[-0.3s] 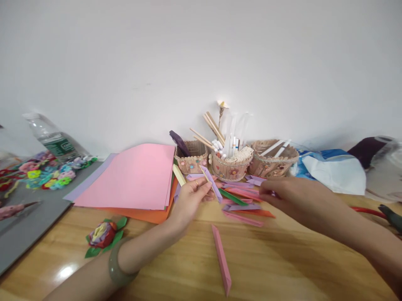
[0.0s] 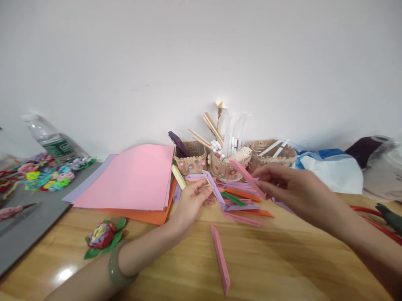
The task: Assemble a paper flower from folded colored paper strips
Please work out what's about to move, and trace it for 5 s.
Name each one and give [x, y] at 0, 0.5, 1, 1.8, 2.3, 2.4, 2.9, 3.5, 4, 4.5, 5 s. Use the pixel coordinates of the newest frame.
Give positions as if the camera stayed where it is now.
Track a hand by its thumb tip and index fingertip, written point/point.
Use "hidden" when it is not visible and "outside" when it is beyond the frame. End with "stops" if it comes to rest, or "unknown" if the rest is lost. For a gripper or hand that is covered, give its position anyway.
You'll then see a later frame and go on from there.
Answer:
stack of folded yellow and purple paper strips: [215, 190] [221, 199] [220, 198] [205, 179] [216, 195] [214, 191] [186, 163] [176, 155] [211, 185] [218, 194] [215, 191]
folded pink paper strip: [247, 178] [220, 192] [221, 192] [207, 178] [217, 194] [215, 191] [188, 161] [177, 153] [212, 183] [218, 192] [215, 188]
folded green paper strip: [234, 199] hidden hidden [226, 195] [265, 156] [264, 161] [239, 202] [236, 206] stops
folded orange paper strip: [244, 195] [244, 195] [244, 195] [244, 195] [244, 195] [244, 195] [242, 194] [241, 194] [244, 180] [219, 187] [218, 188]
left hand: [219, 185]/[221, 185] [226, 192]/[228, 195] [229, 196]/[231, 200] [210, 177]/[213, 177] [220, 188]/[223, 192] [217, 186]/[219, 189] [189, 160]/[193, 158] [177, 151]/[180, 147] [213, 181]/[218, 178] [226, 193]/[230, 190] [225, 196]/[226, 196]
right hand: [253, 182]/[249, 184] [230, 203]/[216, 195] [228, 204]/[217, 197] [235, 196]/[230, 195] [275, 162]/[266, 147] [272, 166]/[262, 154] [255, 195]/[250, 201] [254, 193]/[247, 197] [248, 187]/[245, 190] [231, 205]/[220, 200] [228, 204]/[221, 203]

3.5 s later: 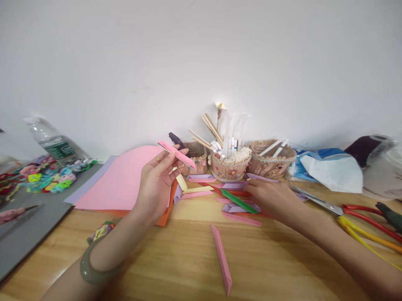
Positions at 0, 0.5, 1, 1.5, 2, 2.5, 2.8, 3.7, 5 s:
stack of folded yellow and purple paper strips: [177, 156] [211, 185] [218, 194] [216, 191] [214, 188] [218, 185] [223, 187] [275, 267] [273, 270]
folded pink paper strip: [177, 154] [212, 183] [218, 192] [215, 188] [213, 187] [218, 184] hidden hidden hidden
folded orange paper strip: [242, 194] [244, 180] [219, 187] [219, 188] [217, 189] [220, 183] [223, 185] [278, 264] [278, 267]
folded pale yellow paper strip: [198, 189] hidden hidden hidden hidden hidden hidden [199, 191] [217, 197]
left hand: [177, 152]/[180, 148] [213, 181]/[218, 178] [226, 193]/[231, 190] [226, 196]/[227, 195] [221, 188]/[220, 193] [213, 184]/[215, 181] [213, 186]/[217, 189] [194, 181]/[198, 183] [220, 195]/[216, 195]
right hand: [254, 192]/[247, 196] [248, 186]/[245, 190] [232, 205]/[221, 200] [228, 203]/[222, 203] [227, 203]/[223, 198] [240, 192]/[235, 194] [247, 187]/[241, 190] [296, 280]/[286, 285] [261, 209]/[257, 211]

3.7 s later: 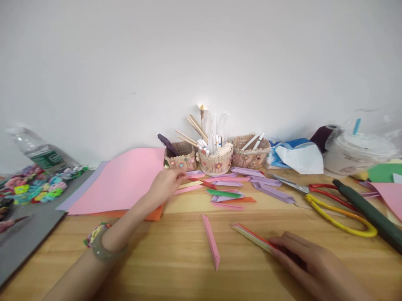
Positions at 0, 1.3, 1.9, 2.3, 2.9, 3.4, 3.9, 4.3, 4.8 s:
folded pale yellow paper strip: [190, 185] [204, 188] [207, 194] [208, 196] [220, 210] [220, 210] [217, 209] [218, 205] [214, 201]
folded purple paper strip: hidden hidden [258, 184] [268, 189] [228, 209] [228, 207] [219, 207] [221, 202] [215, 197]
left hand: [184, 177]/[189, 178] [207, 185]/[204, 186] [212, 191]/[206, 190] [214, 194]/[208, 193] [227, 208]/[218, 206] [227, 209]/[217, 208] [224, 209]/[216, 212] [225, 209]/[222, 211] [215, 199]/[212, 198]
right hand: [270, 246]/[264, 253] [243, 194]/[241, 197] [256, 174]/[256, 167] [275, 188]/[272, 188] [225, 208]/[223, 210] [227, 207]/[222, 204] [220, 216]/[217, 210] [221, 216]/[220, 209] [221, 209]/[220, 212]

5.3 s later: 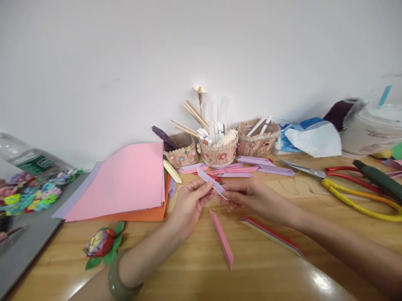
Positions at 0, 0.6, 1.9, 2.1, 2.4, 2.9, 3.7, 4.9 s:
folded pale yellow paper strip: [212, 186] [216, 190] [219, 190] [218, 192] [219, 192] [220, 193] [211, 187] [213, 185]
folded purple paper strip: [213, 183] [217, 187] [222, 192] [221, 193] [222, 194] [222, 194] [216, 189] [221, 185]
folded pink paper strip: hidden [228, 182] [222, 187] [221, 189] [222, 190] [222, 191] [218, 188] [221, 180]
left hand: [215, 183]/[211, 183] [215, 183]/[212, 184] [219, 186]/[216, 188] [220, 188]/[215, 189] [221, 189]/[218, 188] [224, 191]/[220, 190] [221, 188]/[218, 183] [207, 177]/[207, 176]
right hand: [224, 192]/[228, 206] [240, 186]/[241, 191] [219, 197]/[221, 195] [219, 196]/[217, 197] [220, 198]/[217, 200] [220, 197]/[219, 200] [217, 196]/[220, 209] [231, 186]/[235, 203]

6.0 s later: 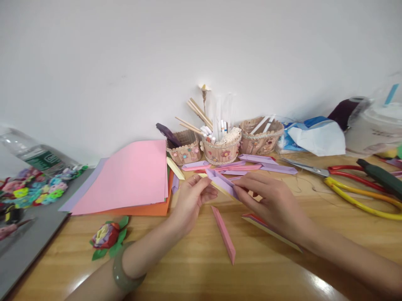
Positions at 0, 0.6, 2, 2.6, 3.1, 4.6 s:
folded pale yellow paper strip: [217, 186] [212, 172] [217, 181] [219, 181] [210, 177] [215, 184]
folded purple paper strip: [222, 183] [220, 183] [223, 190] [227, 194] stops
folded pink paper strip: [223, 178] hidden [222, 182] [222, 181] [222, 181] [225, 186]
left hand: [215, 178]/[211, 182] [208, 169]/[218, 175] [227, 188]/[226, 187] [228, 187]/[228, 189] [227, 186]/[227, 188] [231, 191]/[230, 191]
right hand: [236, 186]/[229, 190] [236, 185]/[236, 192] [233, 192]/[230, 194] [228, 192]/[225, 194] [230, 190]/[227, 194] [233, 189]/[231, 192]

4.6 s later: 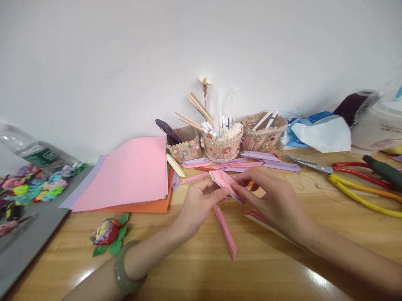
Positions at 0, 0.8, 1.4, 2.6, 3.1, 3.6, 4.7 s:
folded pale yellow paper strip: [217, 181] [221, 188] [221, 186] [195, 165] [206, 169] [201, 169] [214, 173]
folded pink paper strip: [227, 183] [221, 182] [224, 178] [198, 163] hidden hidden hidden
folded red paper strip: [203, 169] [203, 169] [203, 169] [216, 148] [209, 165] [205, 168] [215, 167]
left hand: [233, 188]/[231, 188] [219, 177]/[223, 171] [223, 182]/[226, 176] [198, 161]/[199, 162] [213, 170]/[216, 171] [210, 169]/[210, 168] [215, 173]/[215, 166]
right hand: [235, 186]/[233, 189] [230, 194]/[236, 210] [229, 190]/[240, 209] [225, 160]/[221, 162] [226, 184]/[214, 180] [230, 183]/[212, 176] [236, 175]/[221, 165]

